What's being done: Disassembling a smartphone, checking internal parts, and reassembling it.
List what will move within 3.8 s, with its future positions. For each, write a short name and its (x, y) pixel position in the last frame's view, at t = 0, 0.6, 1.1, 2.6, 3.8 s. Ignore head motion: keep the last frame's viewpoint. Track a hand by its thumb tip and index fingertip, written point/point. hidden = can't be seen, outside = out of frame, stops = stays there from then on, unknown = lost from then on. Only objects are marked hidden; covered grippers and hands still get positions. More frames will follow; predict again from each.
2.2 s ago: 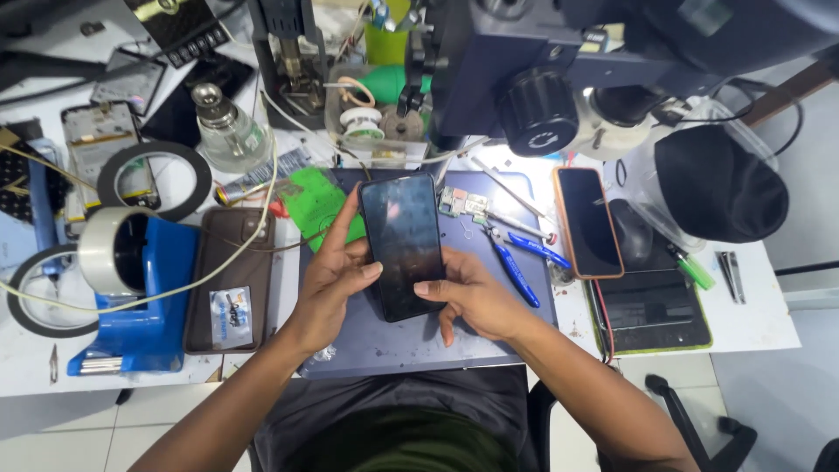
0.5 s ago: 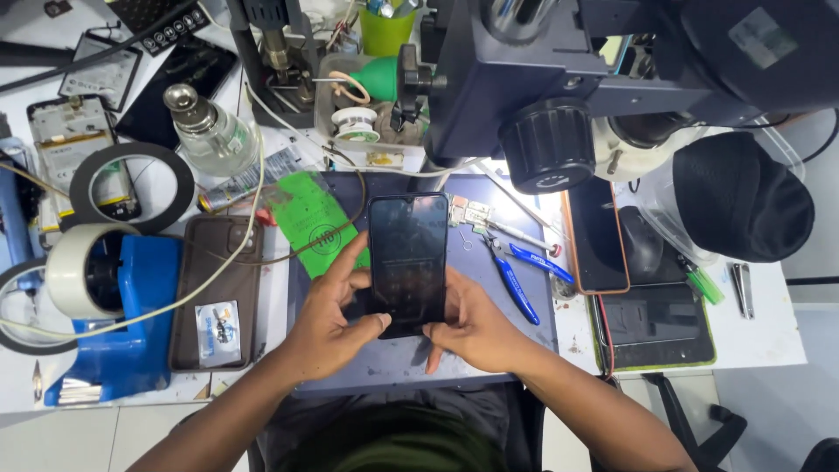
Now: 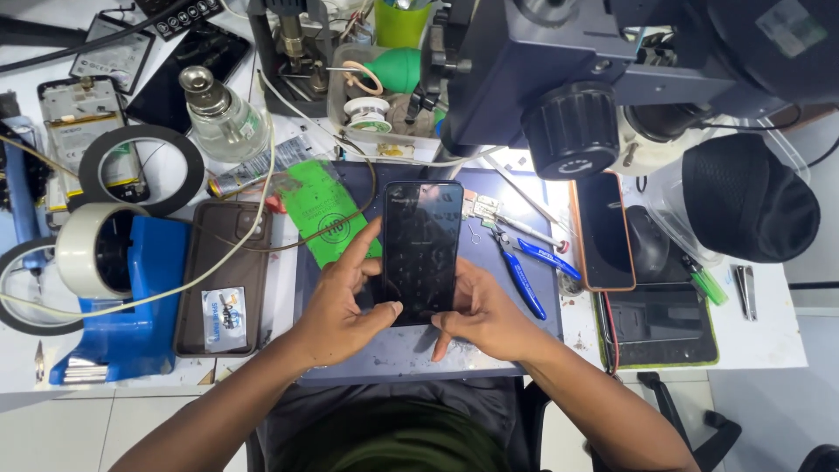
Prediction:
right hand: (430, 318)/(409, 279) (430, 304)/(410, 273) (427, 285)/(407, 274) (432, 313)/(405, 274) (425, 316)/(401, 267)

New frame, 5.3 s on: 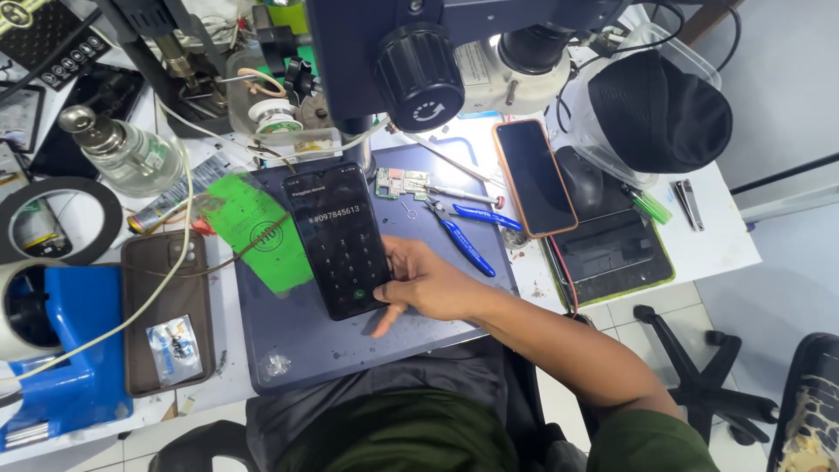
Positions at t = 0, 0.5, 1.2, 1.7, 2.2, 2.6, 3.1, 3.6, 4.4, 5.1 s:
black smartphone: (340, 240) (342, 238) (335, 241) (333, 243) (333, 244) (336, 243) (335, 246) (326, 263) (265, 265) (269, 266)
right hand: (376, 291)/(340, 260) (377, 292)/(339, 257) (365, 297)/(334, 261) (360, 296)/(329, 262) (361, 301)/(330, 268) (368, 314)/(334, 269) (364, 315)/(330, 266) (342, 340)/(320, 284) (349, 294)/(345, 276) (337, 303)/(334, 283)

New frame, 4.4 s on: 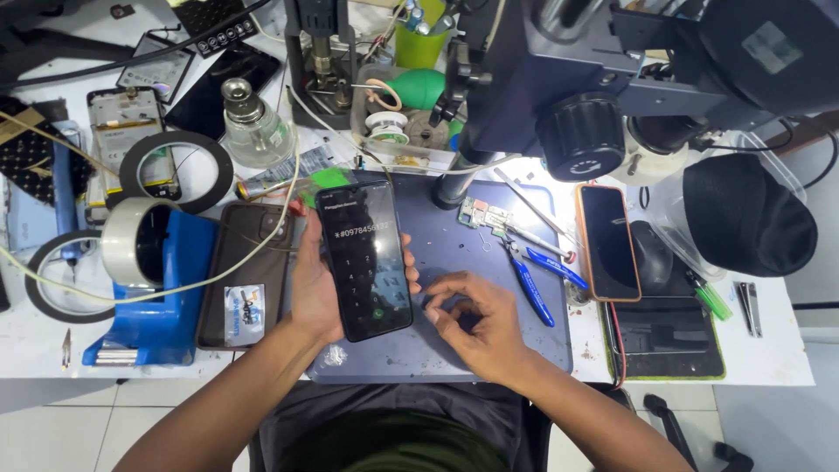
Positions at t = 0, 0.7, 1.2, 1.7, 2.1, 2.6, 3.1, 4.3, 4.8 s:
black smartphone: (364, 261) (367, 263) (369, 265) (377, 270) (374, 267) (374, 268) (361, 265) (376, 260) (385, 259)
left hand: (309, 218)/(405, 241) (318, 221)/(398, 235) (315, 218)/(410, 245) (327, 220)/(411, 239) (322, 219)/(415, 249) (321, 219)/(413, 248) (317, 221)/(388, 240) (324, 207)/(418, 236) (329, 206)/(423, 235)
right hand: (429, 308)/(429, 290) (423, 313)/(424, 294) (403, 366)/(399, 321) (392, 357)/(406, 272) (398, 361)/(402, 289) (404, 362)/(405, 297) (439, 360)/(421, 302) unknown

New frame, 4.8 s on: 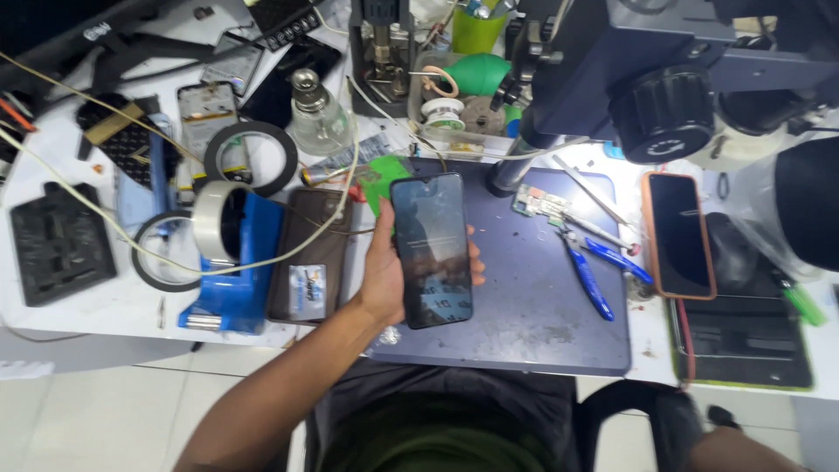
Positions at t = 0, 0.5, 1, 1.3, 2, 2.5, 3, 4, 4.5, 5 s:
black smartphone: (433, 250) (422, 256) (416, 255) (419, 254) (422, 257) (421, 256) (391, 231) (103, 129) (204, 141) (252, 140)
left hand: (380, 198)/(471, 227) (373, 202)/(464, 231) (366, 206)/(459, 227) (372, 208)/(461, 232) (377, 208)/(459, 232) (382, 208)/(454, 226) (335, 171)/(394, 176) outside/(99, 53) (211, 52)/(209, 92) (203, 81)/(222, 71)

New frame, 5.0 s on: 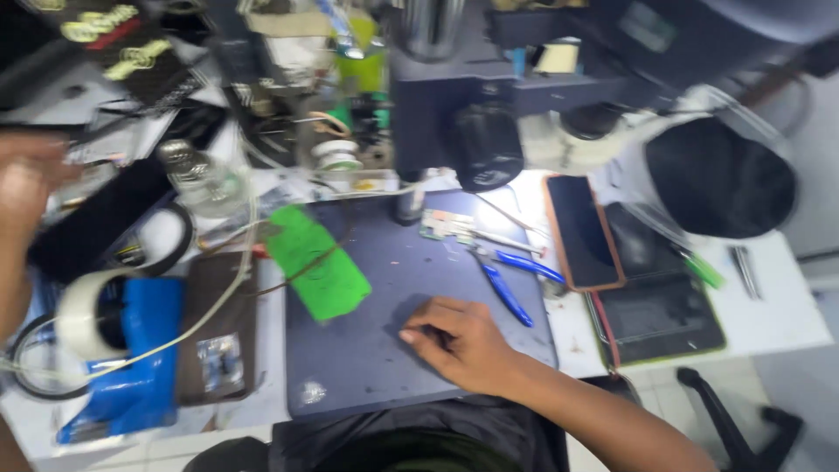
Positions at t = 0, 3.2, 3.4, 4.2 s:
right hand: (406, 332)/(408, 331) (422, 329)/(418, 328) (420, 332)/(415, 329) (417, 326)/(417, 330)

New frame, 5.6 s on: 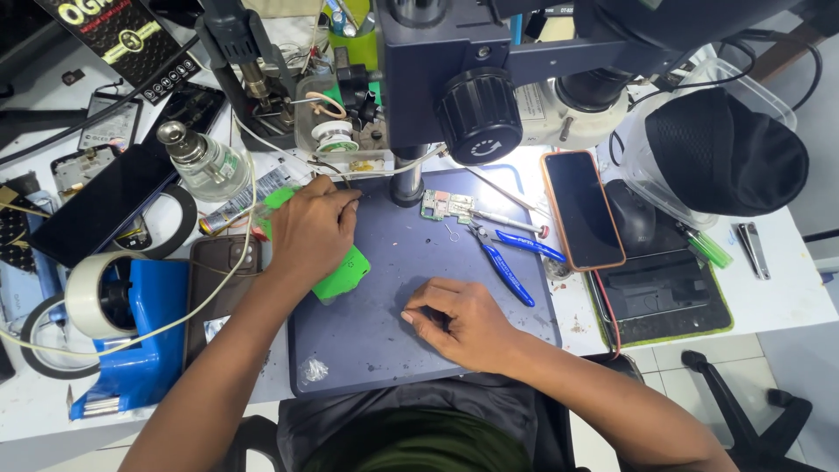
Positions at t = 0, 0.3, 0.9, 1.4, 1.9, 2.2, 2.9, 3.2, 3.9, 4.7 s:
green plastic sheet marked HD: (338, 271) (338, 271) (338, 271) (338, 271) (338, 271) (338, 271) (338, 271) (338, 271) (304, 229) (208, 177)
left hand: (351, 206)/(360, 200) (353, 207)/(361, 201) (366, 203)/(370, 199) (366, 201)/(370, 199) (363, 209)/(366, 209) (365, 213)/(370, 217) (333, 238)/(331, 225) (286, 245)/(283, 243) (254, 211)/(244, 196) (272, 223)/(270, 211)

